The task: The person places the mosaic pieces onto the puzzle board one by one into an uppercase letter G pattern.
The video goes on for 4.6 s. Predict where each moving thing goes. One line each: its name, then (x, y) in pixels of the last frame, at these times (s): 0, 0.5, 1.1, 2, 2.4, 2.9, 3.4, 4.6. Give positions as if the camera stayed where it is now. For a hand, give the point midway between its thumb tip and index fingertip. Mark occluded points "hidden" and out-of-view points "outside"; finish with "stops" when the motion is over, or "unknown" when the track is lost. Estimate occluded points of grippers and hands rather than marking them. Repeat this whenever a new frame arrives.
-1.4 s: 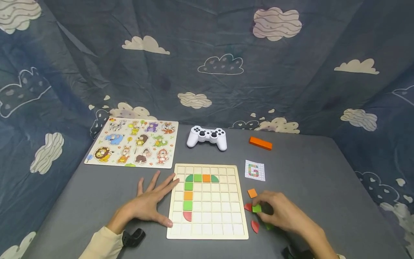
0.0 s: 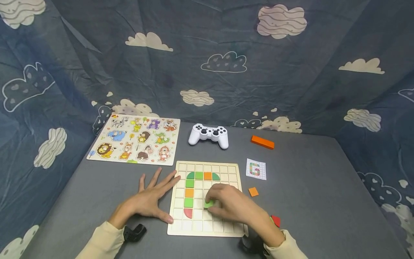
green square mosaic piece: (209, 204) (202, 210) (198, 213) stops
orange square mosaic piece: (254, 191) (254, 191) (254, 191) (254, 191) (254, 191) (254, 191) (254, 191) (240, 194)
right hand: (215, 205) (208, 210) (205, 213) (217, 202) (238, 193) (254, 191) (257, 191) (245, 195)

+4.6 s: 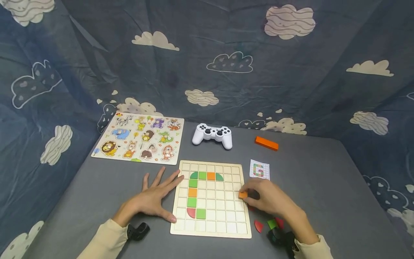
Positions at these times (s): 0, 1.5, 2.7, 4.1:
orange square mosaic piece: (243, 195) (213, 214) stops
right hand: (248, 196) (220, 214) (226, 214) (274, 220)

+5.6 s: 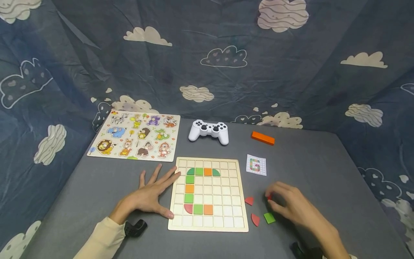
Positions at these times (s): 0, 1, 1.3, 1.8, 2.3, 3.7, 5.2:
red quarter-circle mosaic piece: (269, 196) (230, 197) (225, 201) (220, 205) (223, 206) (218, 209) (217, 209)
right hand: (272, 200) (234, 198) (229, 200) (226, 205) (226, 206) (223, 208) (267, 213)

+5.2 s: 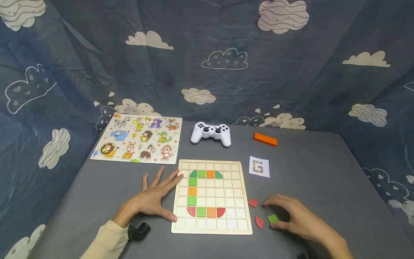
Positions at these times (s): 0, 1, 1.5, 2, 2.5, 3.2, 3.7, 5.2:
green square mosaic piece: (273, 219) (271, 212) (258, 206) (243, 201) (228, 201) (221, 201) stops
right hand: (270, 215) (274, 213) (260, 207) (247, 203) (231, 202) (225, 201) (226, 202) (258, 198)

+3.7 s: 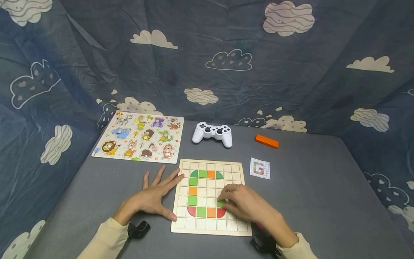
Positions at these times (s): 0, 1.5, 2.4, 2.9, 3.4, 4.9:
red quarter-circle mosaic piece: (253, 204) (253, 204) (252, 202) (250, 194) (234, 187) (220, 192)
right hand: (226, 203) (259, 200) (256, 203) (253, 197) (238, 188) (223, 189)

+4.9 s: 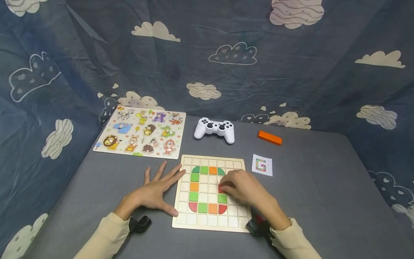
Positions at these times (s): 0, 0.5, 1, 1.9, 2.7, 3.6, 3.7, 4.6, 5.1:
red quarter-circle mosaic piece: (260, 219) (260, 219) (260, 219) (260, 219) (261, 219) (257, 210) (255, 204) (221, 183) (213, 186)
right hand: (225, 186) (228, 193) (228, 195) (242, 202) (261, 218) (261, 209) (259, 205) (227, 181) (219, 184)

